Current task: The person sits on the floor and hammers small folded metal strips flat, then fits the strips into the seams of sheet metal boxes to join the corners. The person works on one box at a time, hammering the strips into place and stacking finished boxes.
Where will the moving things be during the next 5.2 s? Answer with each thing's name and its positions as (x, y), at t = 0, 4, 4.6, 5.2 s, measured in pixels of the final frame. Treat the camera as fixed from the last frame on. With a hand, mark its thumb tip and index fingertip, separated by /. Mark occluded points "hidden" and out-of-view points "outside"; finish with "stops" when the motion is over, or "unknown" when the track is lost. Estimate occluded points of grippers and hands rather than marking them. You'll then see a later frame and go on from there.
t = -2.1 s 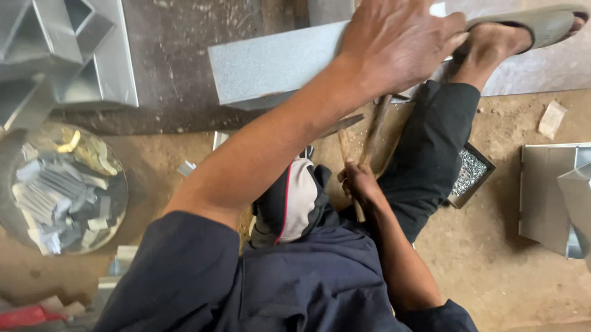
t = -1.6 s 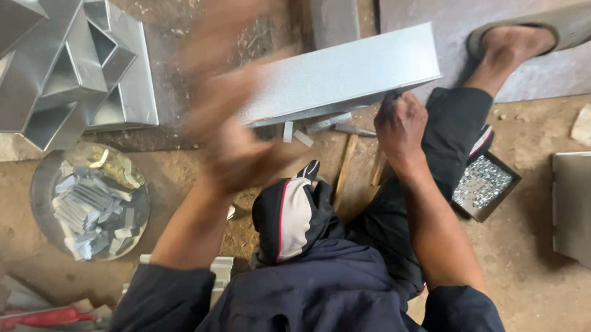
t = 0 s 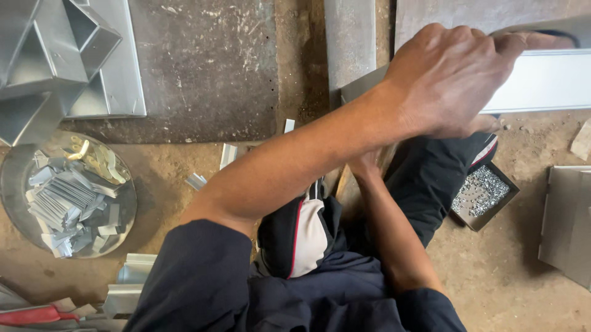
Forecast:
square sheet metal box: (499, 83) hidden (552, 76) (513, 75)
hammer with light wooden handle: (344, 180) (374, 150) (372, 146) (357, 170)
right hand: (342, 123)/(349, 114) (369, 162)/(370, 171) (369, 154)/(370, 173) (344, 171)/(347, 187)

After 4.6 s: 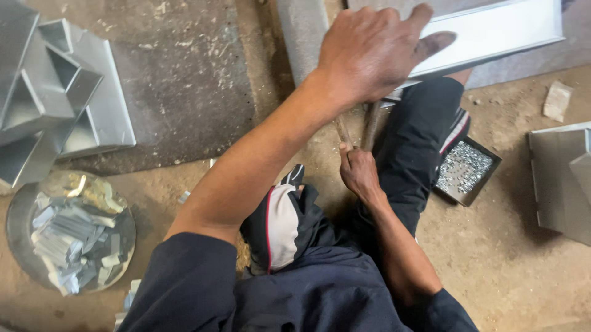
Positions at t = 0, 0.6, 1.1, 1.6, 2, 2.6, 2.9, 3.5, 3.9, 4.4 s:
square sheet metal box: (471, 41) (438, 47) (331, 11) (311, 38) (311, 38) (311, 38) (311, 38) (316, 30) (315, 31) (310, 35)
hammer with light wooden handle: (344, 138) (338, 165) (339, 155) (335, 160) stops
short dark steel punch: hidden hidden (240, 166) (240, 166) (236, 162) (238, 158) (250, 132) (283, 131) (292, 127) (302, 122)
left hand: (447, 37)/(421, 15) (430, 33)/outside (289, 1)/outside (242, 78)/(231, 64) (245, 168)/(237, 164) (239, 156)/(244, 157) (272, 115)/(280, 115) (294, 117)/(294, 98) (292, 112)/(300, 104) (307, 115)/(307, 111)
right hand: (343, 146)/(349, 165) (326, 168)/(331, 183) (328, 168)/(337, 174) (408, 166)/(410, 158) (451, 175)/(451, 175) (443, 165)/(444, 162) (445, 165)/(445, 158) (473, 157)/(467, 168) (473, 152)/(466, 155) (394, 138)/(390, 134)

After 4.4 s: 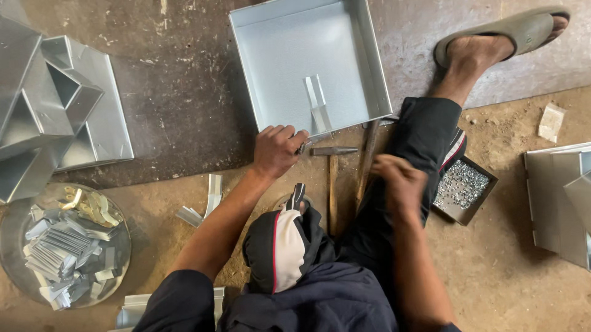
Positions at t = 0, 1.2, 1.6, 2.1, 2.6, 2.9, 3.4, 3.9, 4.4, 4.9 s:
hammer with light wooden handle: (333, 180) (333, 180) (333, 180) (334, 180) (366, 154) (368, 127) (352, 133) (362, 125) (366, 147) (340, 186)
short dark steel punch: (300, 148) (303, 156) (302, 155) (306, 88) (317, 96) (317, 95) (315, 107) (321, 102) (321, 98) (253, 172)
left hand: (305, 140)/(305, 136) (307, 146)/(312, 141) (317, 150)/(311, 142) (320, 95)/(317, 88) (324, 109)/(325, 98) (325, 108)/(326, 101) (321, 109)/(325, 103) (319, 106)/(324, 103) (319, 102)/(327, 93) (263, 184)/(257, 176)
right hand: (390, 163)/(387, 159) (353, 126)/(351, 119) (350, 128)/(348, 121) (326, 183)/(335, 182) (361, 182)/(364, 187) (366, 150)/(369, 167) (357, 150)/(364, 167) (369, 143)/(369, 156) (371, 165)/(372, 188) (334, 179)/(346, 171)

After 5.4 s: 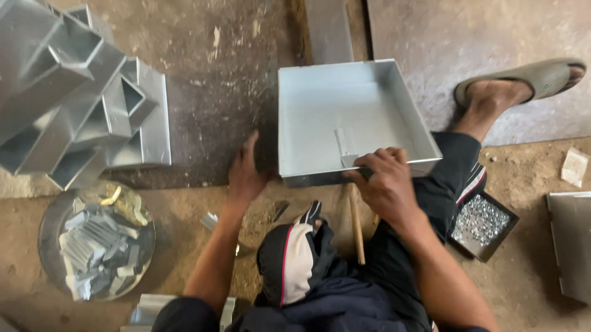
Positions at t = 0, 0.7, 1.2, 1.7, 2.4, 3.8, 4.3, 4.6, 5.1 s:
square sheet metal box: (353, 122) (330, 78) (331, 104) (331, 104) (331, 104) (324, 104) stops
hammer with light wooden handle: (356, 217) (356, 217) (356, 209) (351, 186) stops
small folded metal strip: (291, 177) (291, 177) (291, 177) (291, 177) (311, 187) (328, 160) (323, 167) (326, 162) (324, 161)
left hand: (277, 169)/(256, 138) (291, 92)/(275, 92) (227, 142)/(222, 132) (239, 214)/(235, 206) (306, 192)/(305, 175) (293, 122)/(283, 118) (292, 125)/(284, 121) stops
right hand: (349, 176)/(360, 175) (410, 189)/(410, 190) (353, 230)/(355, 230) (358, 210)/(364, 203) (321, 191)/(321, 196) (323, 164)/(331, 155) (317, 168)/(326, 160) (312, 155)/(314, 145) (311, 157)/(313, 159)

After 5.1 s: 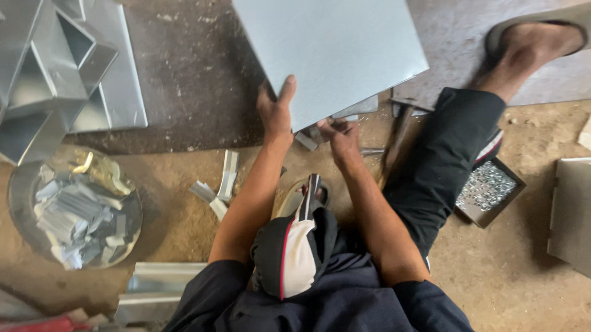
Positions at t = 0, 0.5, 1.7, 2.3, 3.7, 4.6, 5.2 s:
square sheet metal box: (331, 51) (361, 0) (376, 35) (379, 43) (371, 51) (382, 31) (383, 40)
hammer with dark handle: (398, 132) (398, 132) (374, 120) (367, 121) (378, 128) stops
small folded metal strip: (330, 122) (349, 105) (350, 105) (348, 106) (352, 103) stops
left hand: (291, 80)/(278, 72) (324, 39)/(306, 33) (341, 113)/(347, 103) (335, 111)/(347, 104) (336, 88)/(361, 69) (336, 80)/(370, 82) (355, 92)/(356, 94)
right hand: (315, 117)/(316, 119) (360, 113)/(361, 125) (371, 143)/(369, 158) (366, 143)/(365, 155) (488, 185)/(492, 189) (507, 185)/(507, 182) (353, 107)/(354, 103)

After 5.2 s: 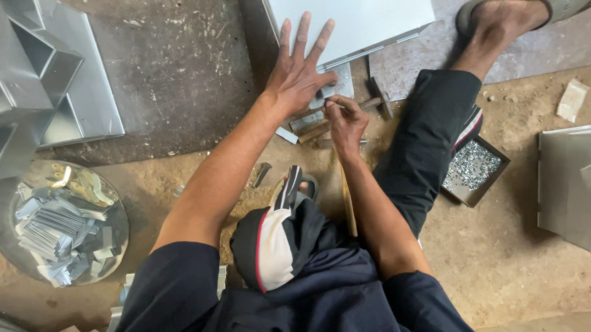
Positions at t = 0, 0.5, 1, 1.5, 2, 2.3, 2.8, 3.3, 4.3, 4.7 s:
square sheet metal box: (351, 26) (352, 23) (352, 23) (355, 24) (353, 23) (357, 26) (352, 20) (358, 31) (342, 28) (336, 36)
hammer with light wooden handle: (345, 184) (345, 184) (357, 172) (358, 129) (360, 131) (364, 126) (361, 124) (347, 124) (334, 159) (334, 159)
left hand: (329, 81)/(330, 84) (322, 82)/(329, 85) (306, 81)/(316, 83) (325, 82)/(326, 63) (325, 80)/(327, 49) (322, 83)/(314, 70) (324, 81)/(317, 61) (328, 79)/(322, 62) (299, 85)/(297, 62) (271, 136)/(274, 125)
right hand: (328, 96)/(329, 92) (328, 102)/(334, 91) (353, 186)/(351, 188) (360, 148)/(359, 164) (358, 146)/(358, 161) (363, 147)/(362, 163) (365, 152)/(356, 171) (353, 148)/(355, 165) (406, 25)/(414, 25) (386, 73)/(401, 62)

